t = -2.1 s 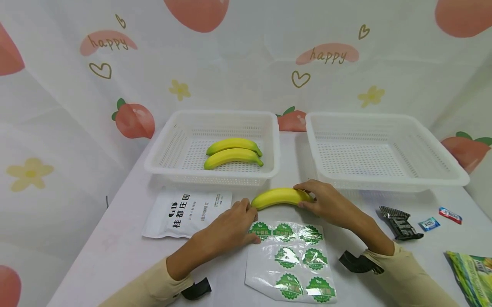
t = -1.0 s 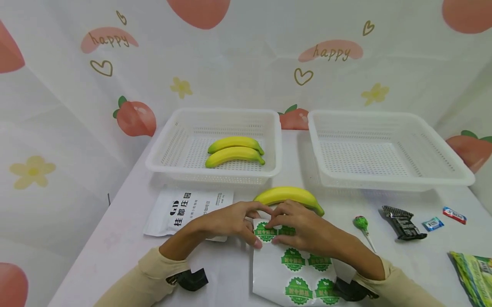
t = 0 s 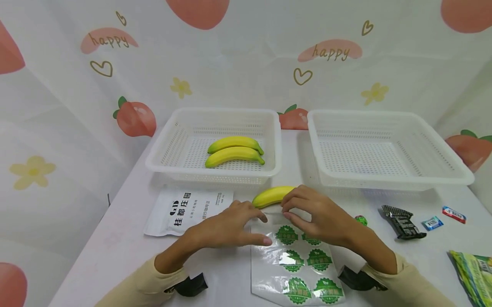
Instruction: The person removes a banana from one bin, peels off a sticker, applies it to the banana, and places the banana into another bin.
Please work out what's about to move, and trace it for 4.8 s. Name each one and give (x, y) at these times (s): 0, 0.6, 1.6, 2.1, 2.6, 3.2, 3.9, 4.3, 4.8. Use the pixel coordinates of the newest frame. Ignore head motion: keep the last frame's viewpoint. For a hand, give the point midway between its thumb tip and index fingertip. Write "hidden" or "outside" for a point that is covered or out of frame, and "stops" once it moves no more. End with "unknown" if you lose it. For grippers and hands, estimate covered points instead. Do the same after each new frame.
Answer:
yellow banana: (286, 194) (286, 194) (287, 198) (287, 200) (287, 203) (288, 204) (291, 208) (294, 211) (324, 209)
round green sticker: (274, 215) (279, 202) (285, 198) (285, 200) (284, 204) (285, 205) (288, 207) (292, 210) (326, 208)
left hand: (268, 234) (271, 204) (280, 199) (281, 202) (282, 208) (282, 209) (290, 203) (323, 178) (327, 170)
right hand: (282, 219) (287, 201) (293, 197) (284, 205) (284, 208) (287, 211) (298, 211) (301, 212) (340, 209)

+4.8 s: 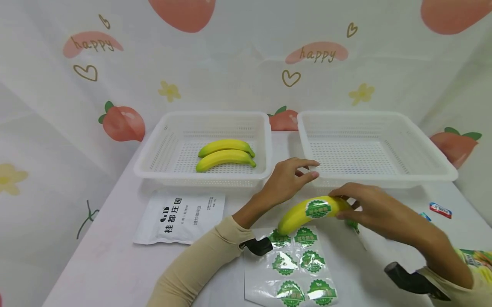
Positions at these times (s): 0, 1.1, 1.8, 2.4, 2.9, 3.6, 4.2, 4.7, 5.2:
yellow banana: (315, 210) (349, 158) (346, 170) stops
round green sticker: (317, 209) (349, 156) (346, 169) stops
left hand: (318, 171) (318, 171) (318, 172) (318, 172) (291, 196) (218, 177) stops
right hand: (332, 210) (363, 160) (358, 167) (341, 172) (340, 176) (340, 176) (306, 149) (245, 140) (223, 144)

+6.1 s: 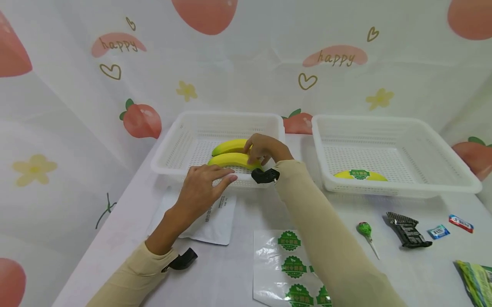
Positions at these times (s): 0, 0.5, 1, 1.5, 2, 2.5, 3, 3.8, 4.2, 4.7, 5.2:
yellow banana: (236, 159) (239, 139) (270, 145) (291, 197) (292, 205) (290, 202) stops
round green sticker: (289, 240) (289, 240) (289, 240) (289, 240) (289, 240) (289, 240) (289, 240) (285, 232) (285, 229) (284, 226) (289, 212)
white sheet of green stickers: (296, 269) (296, 269) (296, 269) (296, 269) (296, 269) (296, 269) (295, 269) (288, 259) (289, 256) (290, 257) (294, 261)
left hand: (232, 176) (232, 176) (232, 176) (232, 176) (243, 185) (271, 239) (272, 241) (272, 229) (271, 225) (270, 224) (276, 233)
right hand: (243, 159) (248, 140) (287, 149) (305, 200) (302, 206) (300, 203) (300, 203) (290, 235) (286, 239) (293, 234) (298, 219)

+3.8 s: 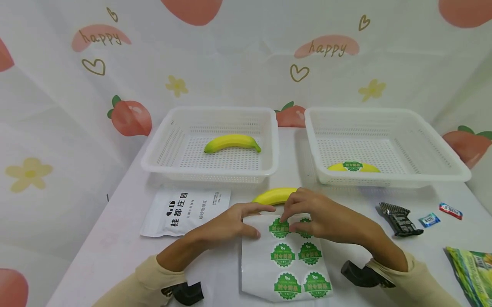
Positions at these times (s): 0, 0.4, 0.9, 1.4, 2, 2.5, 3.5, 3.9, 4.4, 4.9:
round green sticker: (280, 228) (281, 225) (279, 222) (284, 207) (275, 212) (285, 193) (283, 198) (284, 199) (282, 201) (283, 204)
left hand: (267, 225) (266, 221) (265, 220) (271, 229) (270, 216) (280, 195) (276, 198) (276, 200) (278, 202) (278, 206)
right hand: (285, 231) (281, 235) (288, 230) (293, 214) (283, 217) (292, 191) (290, 197) (280, 202) (279, 205) (282, 207)

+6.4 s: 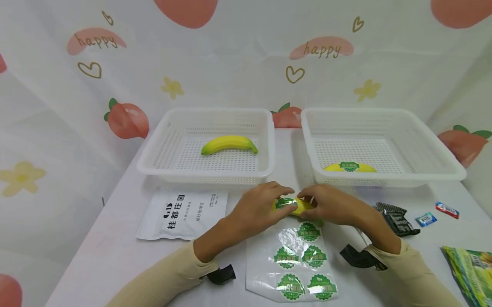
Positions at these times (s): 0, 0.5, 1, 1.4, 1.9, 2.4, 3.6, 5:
yellow banana: (288, 206) (295, 208) (336, 197) (357, 150) (357, 136) (352, 150) (345, 157) (345, 157)
round green sticker: (285, 204) (297, 205) (339, 197) (365, 148) (359, 134) (349, 149) (346, 154) (346, 154)
left hand: (293, 201) (320, 170) (319, 165) (317, 163) (318, 164) (318, 164) (319, 164) (229, 174)
right hand: (296, 211) (307, 212) (349, 200) (376, 152) (373, 139) (364, 151) (339, 161) (334, 174)

